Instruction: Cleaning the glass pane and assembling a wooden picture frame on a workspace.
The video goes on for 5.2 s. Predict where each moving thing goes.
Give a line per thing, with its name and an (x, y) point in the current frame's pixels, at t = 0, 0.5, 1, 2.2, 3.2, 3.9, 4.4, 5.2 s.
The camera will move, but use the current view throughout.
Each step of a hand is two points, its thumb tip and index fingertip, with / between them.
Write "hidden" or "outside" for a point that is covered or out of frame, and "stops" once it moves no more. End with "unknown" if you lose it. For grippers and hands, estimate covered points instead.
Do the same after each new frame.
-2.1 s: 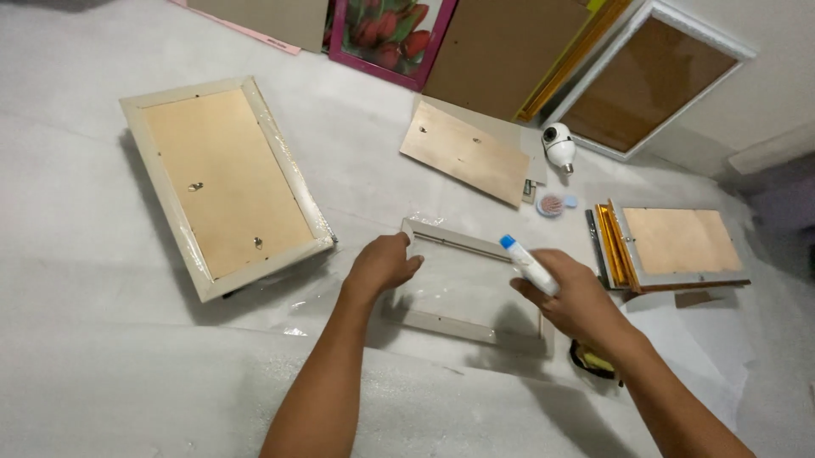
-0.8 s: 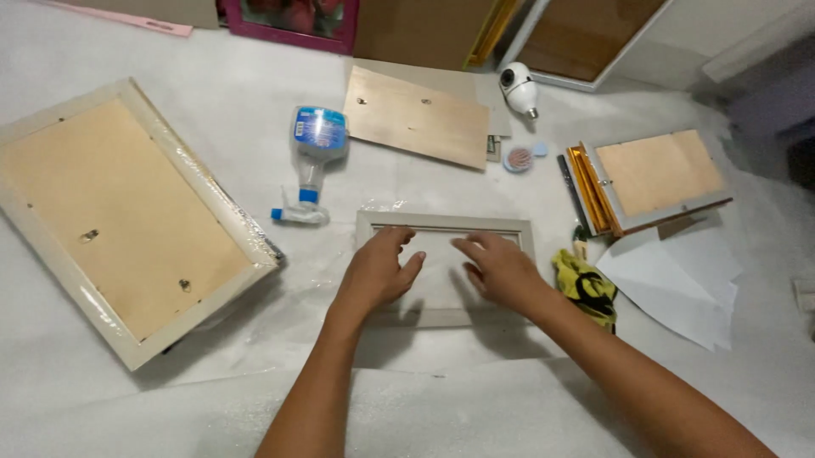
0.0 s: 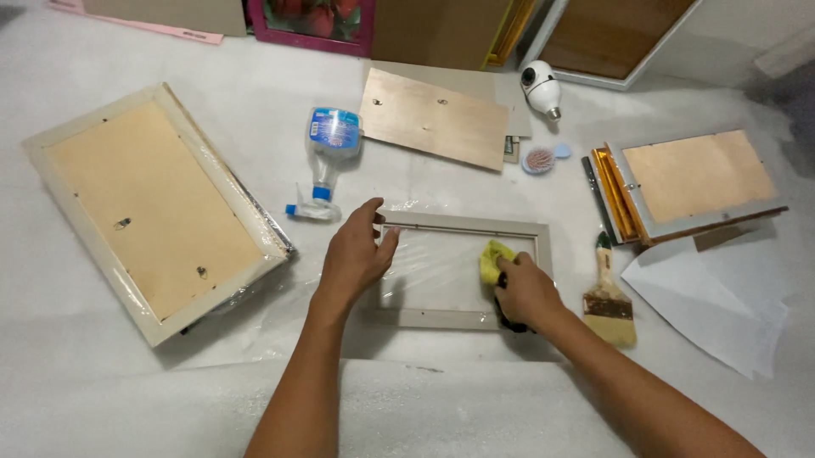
yellow cloth with black trim: (498, 270) (425, 237) (496, 268) (433, 258) (417, 266) (434, 254) (507, 257) (630, 287)
light grey picture frame with glass: (458, 272) (477, 270) (460, 266) (475, 271) (465, 270) (466, 272) (459, 263) (459, 255)
left hand: (395, 230)/(378, 203) (388, 241)/(377, 222) (378, 244)/(373, 227) (389, 250)/(385, 231) (376, 247)/(377, 231) (384, 248)/(384, 232) (388, 258)/(384, 253) (377, 327)/(366, 318)
right hand: (500, 290)/(494, 261) (428, 270)/(409, 237) (511, 288)/(493, 269) (432, 286)/(434, 264) (410, 311)/(405, 295) (423, 290)/(420, 275) (511, 277)/(506, 263) (560, 299)/(561, 265)

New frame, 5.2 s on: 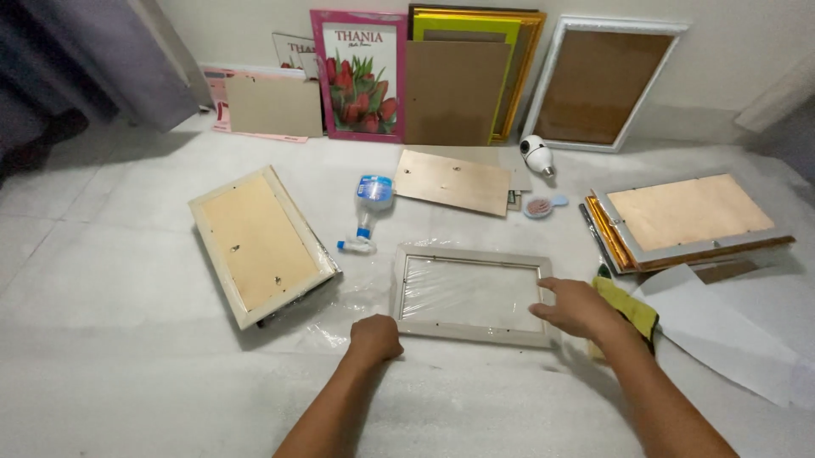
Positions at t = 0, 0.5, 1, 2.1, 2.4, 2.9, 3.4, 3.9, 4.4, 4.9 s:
wooden backing board with hangers: (452, 182) (452, 182) (452, 182) (452, 182) (452, 182) (452, 163) (446, 164) (441, 162) (443, 156) (423, 142)
grey cardboard picture insert: hidden hidden hidden hidden hidden hidden hidden hidden (490, 169) (512, 142)
left hand: (394, 347)/(388, 341) (408, 359)/(378, 313) (397, 361)/(371, 311) (464, 199)/(471, 201) (487, 203)/(488, 204) (486, 208)/(473, 181) (471, 191)/(468, 180) (467, 191)/(459, 182) (466, 175)/(465, 174) (488, 142)/(486, 137)
right hand: (537, 313)/(544, 290) (498, 336)/(499, 313) (492, 326)/(494, 301) (490, 294)/(501, 280) stops

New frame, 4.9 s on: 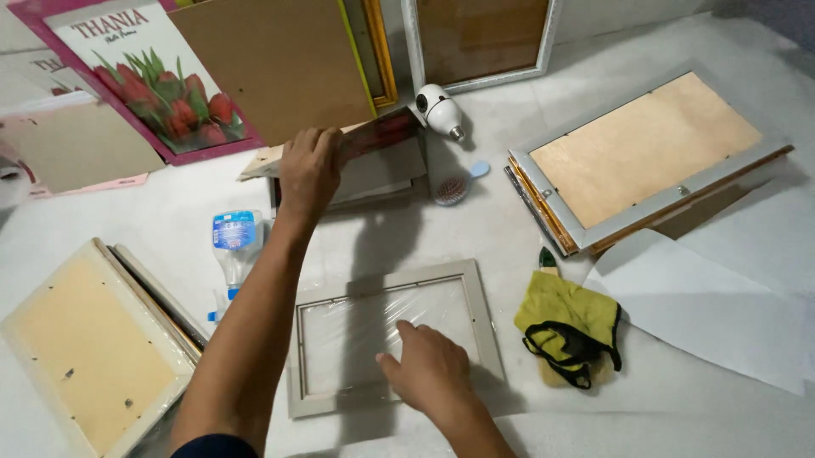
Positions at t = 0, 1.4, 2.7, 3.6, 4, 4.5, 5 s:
wooden backing board with hangers: (270, 160) (340, 171) stops
grey cardboard picture insert: (376, 135) (389, 345) (389, 343) (366, 340) (370, 343) (367, 352) (385, 358)
left hand: (342, 144)/(335, 141) (385, 417)/(366, 379) (388, 417)/(360, 372) (433, 332)/(418, 284) (422, 329)/(414, 287) (445, 367)/(426, 299) (395, 390)/(347, 347)
right hand: (385, 356)/(404, 325) (459, 346)/(471, 312) (445, 371)/(452, 333) (448, 374)/(459, 332) (478, 359)/(491, 316) (475, 357)/(491, 315) (431, 384)/(435, 342)

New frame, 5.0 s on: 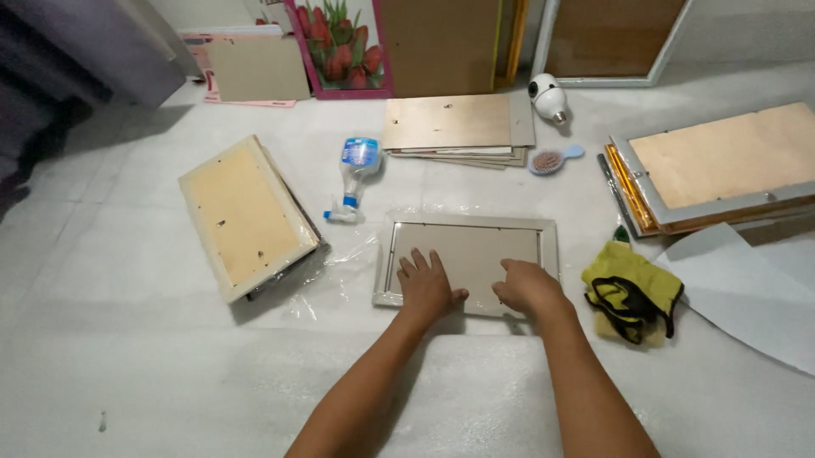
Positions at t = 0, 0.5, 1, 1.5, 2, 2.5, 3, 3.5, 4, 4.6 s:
clear plastic film: (334, 280) (334, 280) (332, 280) (444, 280) (488, 291) (444, 265) (436, 262) (437, 252) stops
left hand: (467, 292)/(433, 252) (353, 267)/(340, 256) (312, 296)/(297, 291) (422, 256)/(420, 256) (479, 296)/(484, 282) (371, 275)/(360, 260) (392, 291)/(385, 264) (376, 257)/(372, 242) (380, 233)/(383, 234) (380, 229)/(382, 232)
right hand: (503, 287)/(509, 263) (494, 302)/(503, 295) (498, 299)/(506, 292) (487, 265)/(500, 255) (495, 269)/(497, 257) (522, 267)/(512, 261) (510, 281)/(523, 271) (530, 254)/(530, 249) (491, 278)/(520, 283) (538, 250)/(538, 248)

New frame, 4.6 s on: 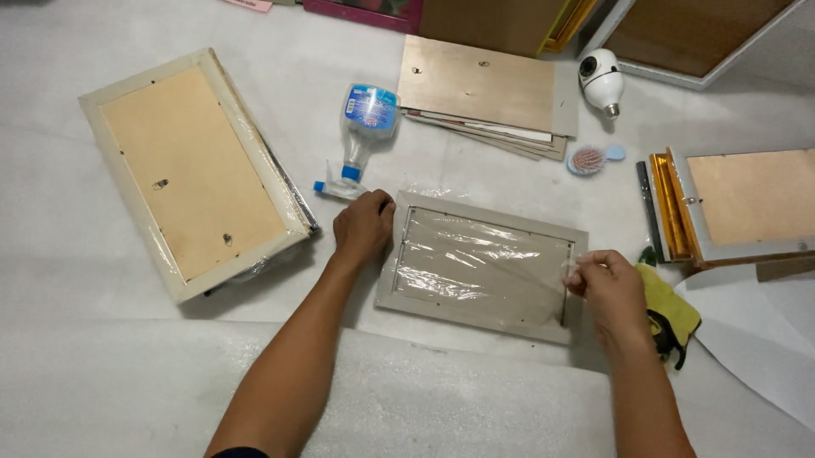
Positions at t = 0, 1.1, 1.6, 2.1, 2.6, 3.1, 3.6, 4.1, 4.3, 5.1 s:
grey cardboard picture insert: (483, 266) (492, 260) (496, 269) (498, 272) (498, 274) (488, 263) stops
clear plastic film: (476, 261) (487, 262) (488, 269) (491, 272) (493, 274) (482, 263) stops
left hand: (392, 207)/(390, 207) (428, 209)/(410, 238) (422, 203)/(417, 217) (416, 224)/(420, 183) (415, 205)/(414, 185) (414, 210)/(391, 197) (416, 212)/(384, 197) (428, 231)/(402, 200) (425, 232)/(403, 201) (502, 336)/(513, 319)
right hand: (586, 270)/(583, 264) (564, 271)/(574, 290) (579, 263)/(586, 282) (574, 282)/(578, 287) (578, 286)/(580, 290) (574, 282)/(574, 290) (531, 315)/(558, 322) (540, 286)/(544, 309) (561, 297)/(566, 306) (541, 307)/(569, 305)

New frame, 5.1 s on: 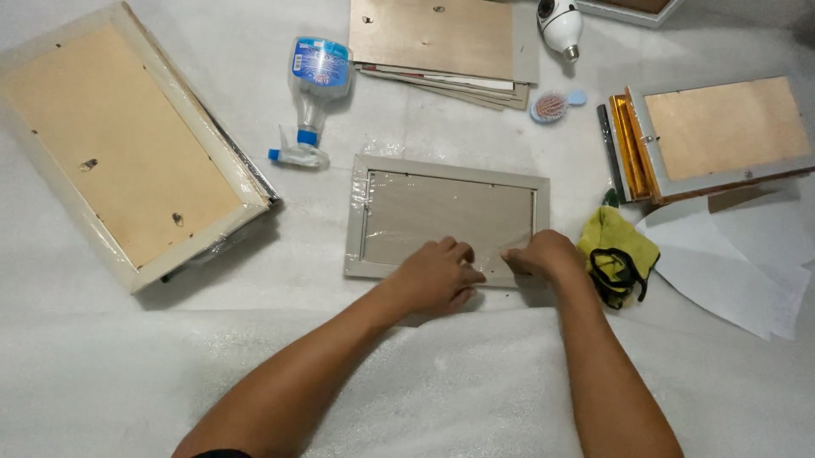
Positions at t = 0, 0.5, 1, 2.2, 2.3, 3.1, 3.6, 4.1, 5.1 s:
wooden backing board with hangers: (432, 36) (432, 36) (432, 36) (432, 36) (432, 36) (432, 36) (432, 36) (432, 36) (459, 19)
left hand: (468, 293)/(478, 275) (472, 309)/(473, 271) (424, 253)/(409, 213) (361, 204)/(360, 198) (362, 206)/(360, 197) (387, 221)/(378, 182) (405, 139)/(370, 103) (358, 65)/(319, 47) (348, 43)/(353, 49)
right hand: (505, 260)/(532, 256) (528, 258)/(534, 261) (502, 263)/(509, 237) (494, 259)/(496, 226) (492, 257)/(497, 223) (492, 253)/(496, 208) (479, 236)/(491, 195) (479, 227)/(486, 190) (486, 230)/(494, 196)

